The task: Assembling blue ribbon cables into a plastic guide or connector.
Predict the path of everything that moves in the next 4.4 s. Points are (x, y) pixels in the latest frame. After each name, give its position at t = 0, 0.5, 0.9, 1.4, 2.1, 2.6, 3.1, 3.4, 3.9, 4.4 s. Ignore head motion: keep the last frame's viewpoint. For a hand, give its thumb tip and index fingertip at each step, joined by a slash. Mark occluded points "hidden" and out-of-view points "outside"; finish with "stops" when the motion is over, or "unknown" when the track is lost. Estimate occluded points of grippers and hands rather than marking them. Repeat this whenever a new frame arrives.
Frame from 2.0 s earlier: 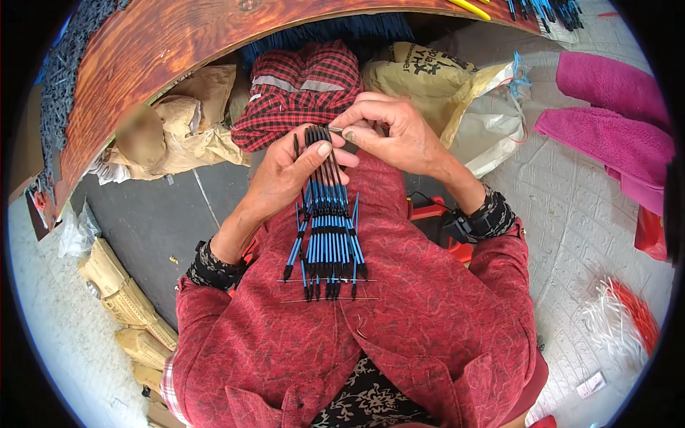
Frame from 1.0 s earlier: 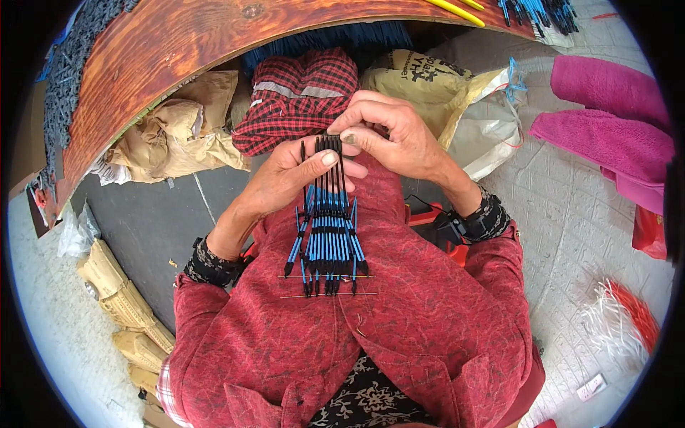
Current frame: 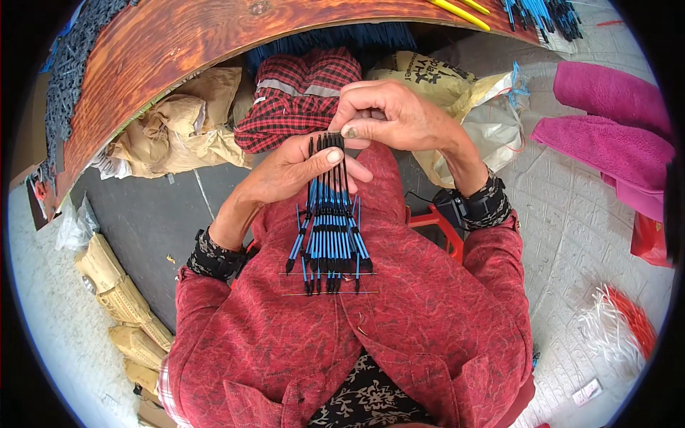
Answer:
bundle of blue and black ribs on wires: (330, 215) (329, 215) (329, 215) (328, 216) (328, 216) (328, 213) (328, 222) (316, 161) (320, 184) (328, 221)
left hand: (342, 150)/(364, 146) (341, 147)/(361, 155) (339, 146)/(358, 171) (338, 150)/(360, 178) (333, 147)/(357, 175) (341, 152)/(358, 170) (336, 162)/(344, 175) (330, 161)/(337, 176) (337, 160)/(341, 176) (338, 161)/(342, 181)
right hand: (352, 134)/(340, 128) (343, 134)/(335, 127) (342, 135)/(337, 126) (335, 137)/(331, 133) (334, 139)/(336, 134) (319, 136)/(319, 130) (382, 113)/(361, 159) unknown

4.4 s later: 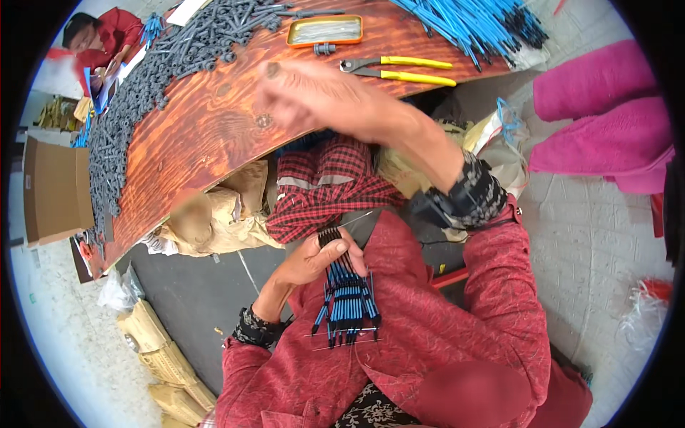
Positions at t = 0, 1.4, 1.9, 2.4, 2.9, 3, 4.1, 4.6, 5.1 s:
bundle of blue and black ribs on wires: (345, 289) (339, 289) (338, 286) (335, 291) (340, 287) (341, 288) (331, 286) (317, 228) (307, 221)
left hand: (346, 241)/(354, 255) (335, 240)/(351, 252) (339, 242)/(353, 253) (337, 246)/(352, 252) (337, 246)/(354, 260) (335, 244)/(351, 258) (326, 230)/(340, 238) (293, 222)/(304, 207) (311, 229)/(322, 192)
right hand: (271, 84)/(268, 106) (335, 220)/(344, 216) (337, 257)/(301, 240) (293, 205)/(303, 236) (348, 212)/(350, 214) (365, 264)/(351, 253) (331, 304)/(310, 298) (316, 258)/(297, 241) (304, 244)/(295, 228)

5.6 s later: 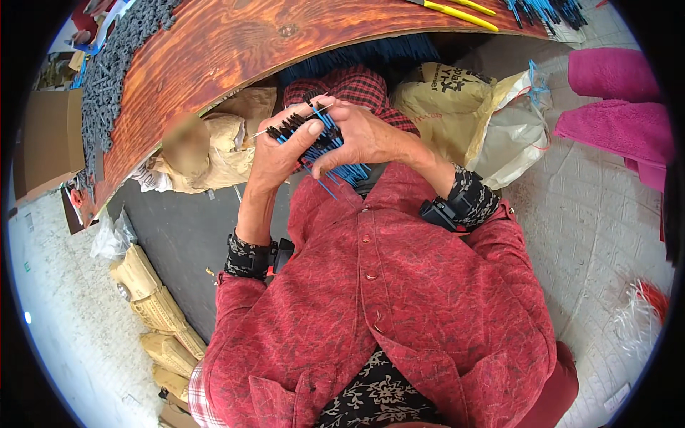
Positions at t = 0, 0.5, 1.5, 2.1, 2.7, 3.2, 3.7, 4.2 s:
left hand: (319, 124)/(324, 101) (304, 105)/(309, 84) (303, 96)/(308, 77) (301, 99)/(296, 91) (297, 97)/(291, 92) (294, 95)/(291, 89) (297, 98)/(294, 91) (300, 99)/(296, 87)
right hand: (315, 179)/(303, 131) (332, 133)/(327, 110) (338, 128)/(339, 124) (336, 130)/(338, 125) (342, 133)/(342, 128) (345, 136)/(346, 131) (330, 131)/(332, 116) (336, 121)/(343, 114)

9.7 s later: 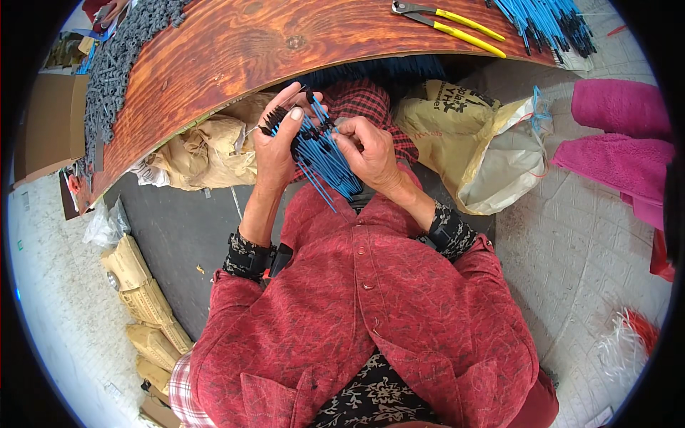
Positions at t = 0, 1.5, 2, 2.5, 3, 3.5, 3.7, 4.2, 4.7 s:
bundle of blue and black ribs on wires: (319, 150) (321, 148) (318, 151) (314, 153) (314, 162) (317, 159) (317, 161) (320, 160) (317, 168)
right hand: (335, 137)/(345, 133) (336, 132)/(347, 133) (329, 141)/(337, 139) (323, 149)/(337, 140) (308, 148)/(295, 116) (328, 128)/(323, 125) (334, 101)/(333, 96) (313, 108)/(317, 103) (309, 117)/(315, 113)

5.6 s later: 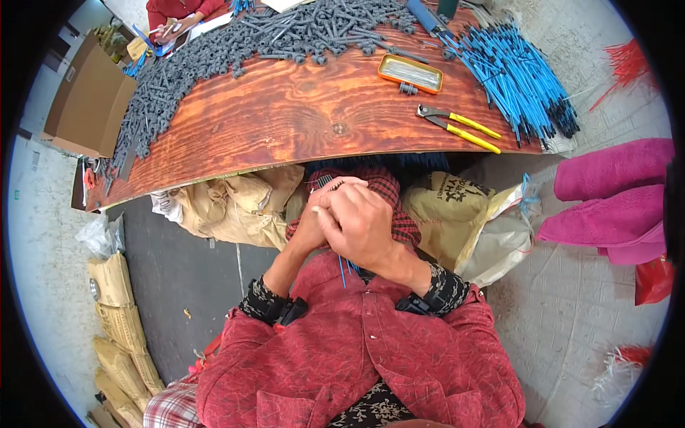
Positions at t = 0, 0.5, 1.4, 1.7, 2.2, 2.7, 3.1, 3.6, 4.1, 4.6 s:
bundle of blue and black ribs on wires: (338, 219) (343, 236) (347, 255) (347, 266) (345, 265) (347, 225) (343, 224) (349, 223) (352, 210) (355, 216)
left hand: (354, 205)/(361, 187) (345, 221)/(355, 215) (355, 291)/(367, 282) (358, 304)/(372, 288) (345, 252)/(360, 245) (345, 182)/(359, 185) (328, 172)/(349, 181) (331, 160)/(352, 171) (342, 162)/(364, 172) (357, 173)/(368, 180)
right hand: (321, 208)/(330, 204) (384, 181)/(378, 178) (335, 235)/(325, 239) (334, 244)/(337, 252) (327, 239)/(323, 235) (368, 191)/(318, 199) (344, 205)/(331, 209) (336, 217)/(345, 182) (346, 251)/(335, 229) (343, 259)/(347, 246)

